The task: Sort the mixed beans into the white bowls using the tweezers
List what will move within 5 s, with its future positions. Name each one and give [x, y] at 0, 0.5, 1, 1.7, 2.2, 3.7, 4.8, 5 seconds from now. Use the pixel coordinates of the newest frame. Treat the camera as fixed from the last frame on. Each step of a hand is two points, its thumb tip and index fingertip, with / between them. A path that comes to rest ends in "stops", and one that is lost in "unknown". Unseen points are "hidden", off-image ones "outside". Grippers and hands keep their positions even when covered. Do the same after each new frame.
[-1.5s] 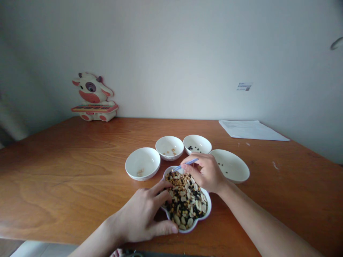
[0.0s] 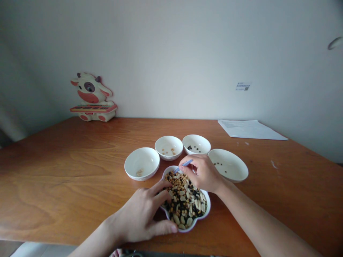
light purple tweezers: [184, 165] [183, 165] [183, 165] [185, 164] [185, 164] [191, 146] [186, 164] [186, 165]
right hand: [181, 166]/[181, 170] [180, 168]/[180, 172] [180, 166]/[179, 172] [181, 165]/[180, 170] [182, 165]/[181, 170] [189, 146]/[188, 153] [184, 165]/[184, 170] [184, 165]/[184, 171]

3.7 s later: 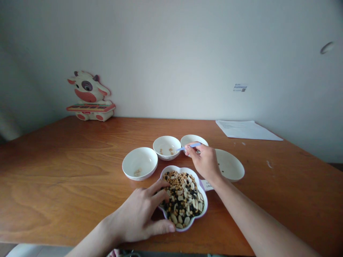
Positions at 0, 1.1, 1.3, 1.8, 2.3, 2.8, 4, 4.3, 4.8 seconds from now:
light purple tweezers: [189, 146] [184, 164] [184, 165] [184, 165] [183, 166] [183, 165] [185, 147] [186, 148] [184, 164]
right hand: [187, 146]/[185, 153] [182, 164]/[182, 169] [182, 165]/[182, 171] [181, 166]/[182, 171] [181, 167]/[180, 173] [181, 166]/[181, 172] [183, 146]/[182, 149] [184, 147]/[183, 151] [182, 166]/[182, 170]

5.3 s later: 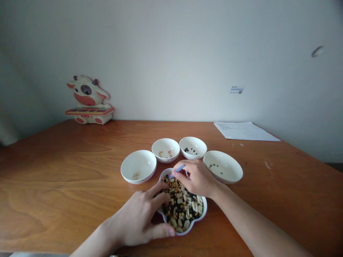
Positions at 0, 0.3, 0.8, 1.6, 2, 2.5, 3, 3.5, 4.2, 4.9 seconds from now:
light purple tweezers: [177, 171] [179, 169] [178, 168] [176, 171] [175, 172] [184, 161] [201, 145] [202, 146] [176, 172] [177, 171]
right hand: [175, 173]/[174, 175] [176, 170]/[176, 175] [176, 169]/[174, 173] [173, 173]/[172, 177] [172, 173]/[171, 177] [182, 160]/[181, 165] [198, 145]/[201, 153] [200, 146]/[203, 153] [174, 173]/[174, 177] [175, 172]/[174, 176]

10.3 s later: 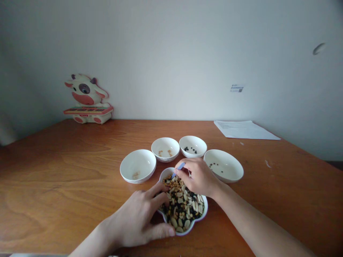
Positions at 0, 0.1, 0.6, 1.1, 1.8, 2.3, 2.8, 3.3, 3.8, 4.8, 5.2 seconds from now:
light purple tweezers: [178, 169] [179, 169] [186, 160] [203, 144] [181, 169] [178, 170] [177, 171] [175, 172] [175, 172] [188, 156] [202, 144]
right hand: [176, 170]/[176, 175] [176, 170]/[176, 175] [184, 161]/[184, 166] [200, 144]/[202, 151] [180, 169]/[179, 174] [176, 171]/[176, 176] [174, 172]/[174, 177] [173, 173]/[173, 178] [172, 172]/[172, 177] [187, 155]/[185, 160] [200, 144]/[202, 151]

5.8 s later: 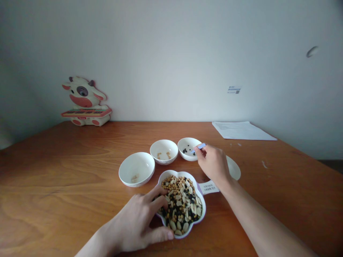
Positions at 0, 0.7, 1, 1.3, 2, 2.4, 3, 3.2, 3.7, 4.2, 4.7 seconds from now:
light purple tweezers: [199, 148] [179, 171] [176, 173] [174, 175] [173, 177] [173, 178] [174, 177] [176, 174] [183, 163] [177, 174] [175, 176]
right hand: [196, 147]/[199, 154] [178, 172]/[178, 176] [174, 175]/[173, 178] [172, 176]/[171, 179] [171, 177]/[170, 181] [171, 180]/[170, 182] [172, 177]/[171, 182] [175, 174]/[173, 178] [182, 164]/[181, 169] [175, 176]/[173, 178] [173, 178]/[171, 181]

